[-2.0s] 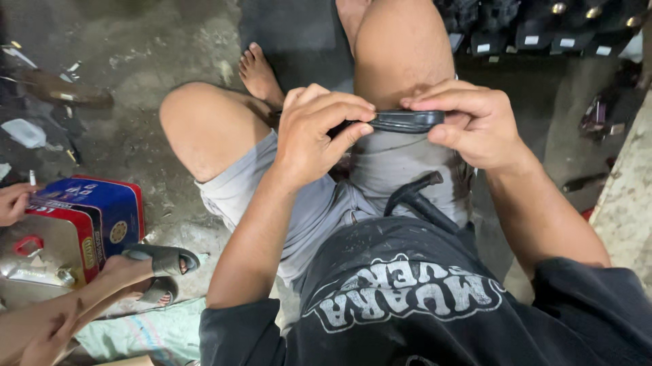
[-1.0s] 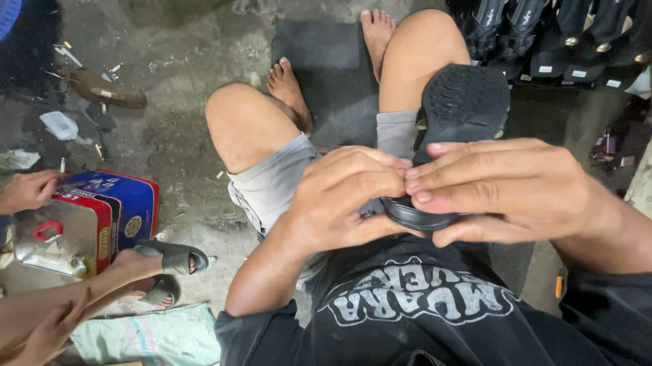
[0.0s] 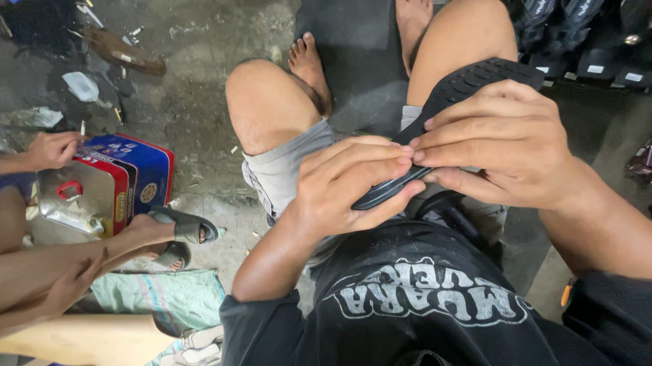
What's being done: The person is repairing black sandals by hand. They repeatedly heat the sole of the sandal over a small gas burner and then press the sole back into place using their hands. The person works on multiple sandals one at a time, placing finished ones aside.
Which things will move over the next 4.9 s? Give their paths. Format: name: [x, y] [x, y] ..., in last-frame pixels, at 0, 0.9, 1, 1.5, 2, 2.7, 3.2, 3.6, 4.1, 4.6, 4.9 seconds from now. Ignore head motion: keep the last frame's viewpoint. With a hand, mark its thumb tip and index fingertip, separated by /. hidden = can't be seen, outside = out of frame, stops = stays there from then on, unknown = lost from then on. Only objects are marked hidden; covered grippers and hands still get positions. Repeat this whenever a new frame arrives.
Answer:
black sandal with knotted straps: [433, 124] [428, 133] [421, 123] [409, 126] [410, 139] [343, 65] outside outside [321, 87] [345, 178] [349, 176]
black-handled hammer: [453, 217] [453, 217] [453, 217] [453, 217] [453, 217] [453, 217] [445, 215] [438, 214] [430, 212] [540, 174] [507, 219]
left hand: [420, 180]/[403, 162] [383, 155]/[394, 116] [378, 143]/[382, 108] [354, 117]/[364, 96] [375, 124]/[381, 112] [272, 29]/[288, 13] outside outside [315, 60]/outside [366, 221]/[339, 136] [368, 224]/[342, 134]
right hand: [424, 174]/[424, 158] [471, 135]/[468, 96] [485, 117]/[495, 73] [458, 138]/[448, 117] [446, 134]/[444, 138] [458, 102]/[434, 94] outside outside [407, 181]/[396, 140] [488, 188]/[492, 148] [443, 220]/[437, 203]

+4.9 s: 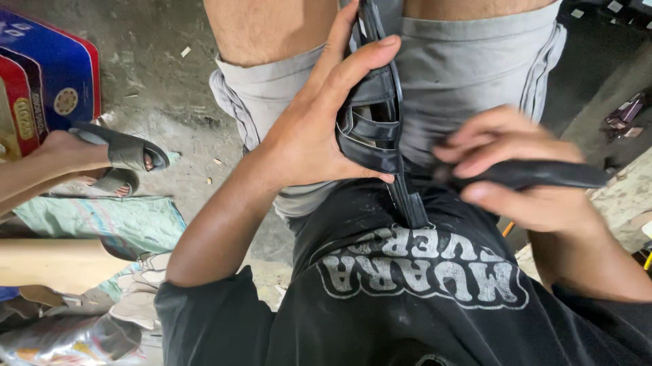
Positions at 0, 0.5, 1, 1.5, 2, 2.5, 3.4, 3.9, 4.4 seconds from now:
black sandal with knotted straps: [379, 117] [380, 110] [375, 120] [377, 114] [374, 105] [371, 108] [403, 99] [412, 123] [429, 136]
black-handled hammer: [520, 175] [489, 159] [474, 157] [481, 140] [477, 130] [492, 111] [556, 131] [592, 133] outside
left hand: [390, 182]/[386, 49] [394, 169]/[378, 48] [391, 149]/[376, 68] [393, 139]/[385, 60] [385, 137]/outside [386, 117]/[361, 6] [423, 136]/[427, 55] [442, 130]/[446, 97] [471, 175]/[476, 103]
right hand: [482, 183]/[482, 163] [433, 179]/[428, 166] [423, 165]/[426, 150] [423, 150]/[423, 133] [420, 137]/[427, 119] [428, 125]/[433, 103] [475, 146]/[473, 127] [500, 139]/[510, 122] [558, 182]/[557, 168]

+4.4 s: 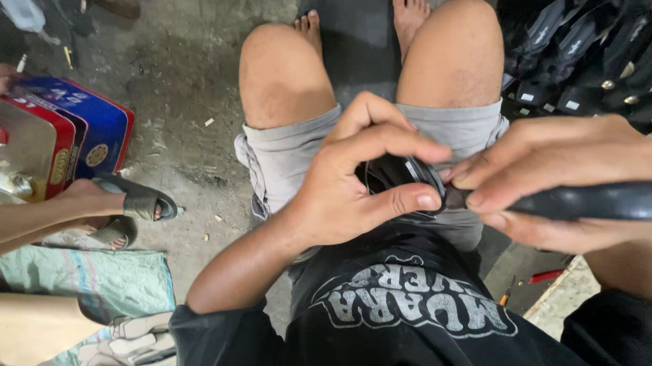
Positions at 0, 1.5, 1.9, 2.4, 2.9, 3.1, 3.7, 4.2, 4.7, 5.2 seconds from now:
black sandal with knotted straps: [399, 175] [387, 198] [399, 209] [398, 206] [400, 205] [405, 198] [389, 181] [394, 190] [401, 192] [409, 184]
black-handled hammer: [555, 201] [480, 232] [468, 204] [480, 246] [488, 257] [494, 239] [481, 239] [491, 247] [497, 246] [510, 241]
left hand: [429, 202]/[427, 155] [408, 239]/[424, 210] [418, 248]/[425, 171] [411, 251]/[425, 209] [421, 251]/[432, 208] [427, 234]/[434, 191] [406, 239]/[385, 144] [413, 254]/[401, 173] [416, 253]/[419, 186] [405, 245]/[406, 154]
right hand: [487, 208]/[482, 196] [441, 244]/[439, 233] [431, 230]/[421, 216] [442, 254]/[444, 242] [445, 258]/[442, 245] [444, 253]/[444, 212] [439, 251]/[441, 232] [445, 259]/[446, 246] [451, 262]/[449, 246] [462, 260]/[462, 243]

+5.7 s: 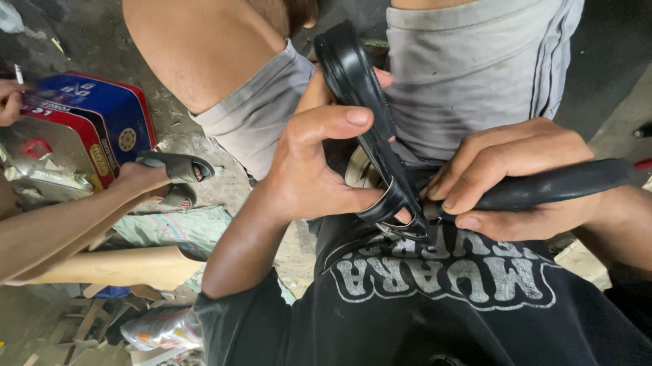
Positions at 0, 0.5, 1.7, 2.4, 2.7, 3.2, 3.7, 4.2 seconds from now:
black sandal with knotted straps: [377, 142] [384, 149] [400, 140] [511, 45] [443, 53] [451, 48] [538, 19] outside
black-handled hammer: [530, 189] [535, 174] [551, 163] [476, 134] stops
left hand: [404, 206]/[364, 118] [389, 197]/[366, 118] [394, 185]/[370, 85] [465, 103]/outside [366, 76]/[368, 34] [377, 81]/[370, 20] outside outside
right hand: [459, 222]/[458, 208] [452, 212]/[448, 198] [479, 189]/[466, 170] [609, 42]/outside outside/[578, 5] outside/[581, 16] [596, 49]/[597, 53] outside

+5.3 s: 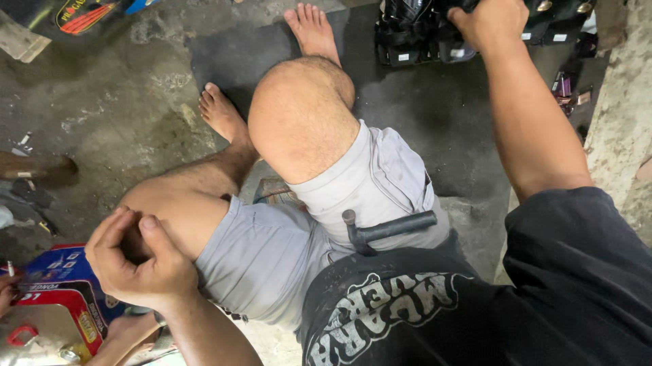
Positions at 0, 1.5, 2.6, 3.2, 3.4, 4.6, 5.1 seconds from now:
left hand: [148, 222]/[136, 220] [150, 185]/[135, 186] [152, 193]/[135, 193] [149, 190]/[136, 192] [150, 183]/[135, 186] outside outside
right hand: [451, 16]/outside [323, 21]/[323, 9] unknown

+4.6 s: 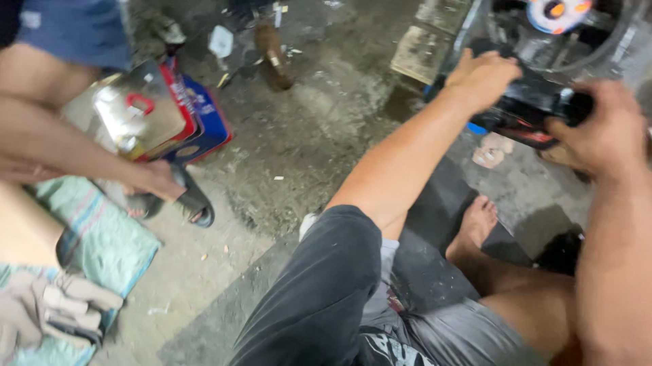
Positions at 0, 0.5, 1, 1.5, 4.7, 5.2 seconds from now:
black rubber sole: [535, 94] [566, 52] [604, 2] [602, 5] [489, 337] [489, 337]
left hand: [509, 80]/[519, 78] [519, 62]/[512, 56] [511, 37]/outside [500, 60]/[501, 11] [503, 288]/[509, 270] [459, 224]/[468, 205]

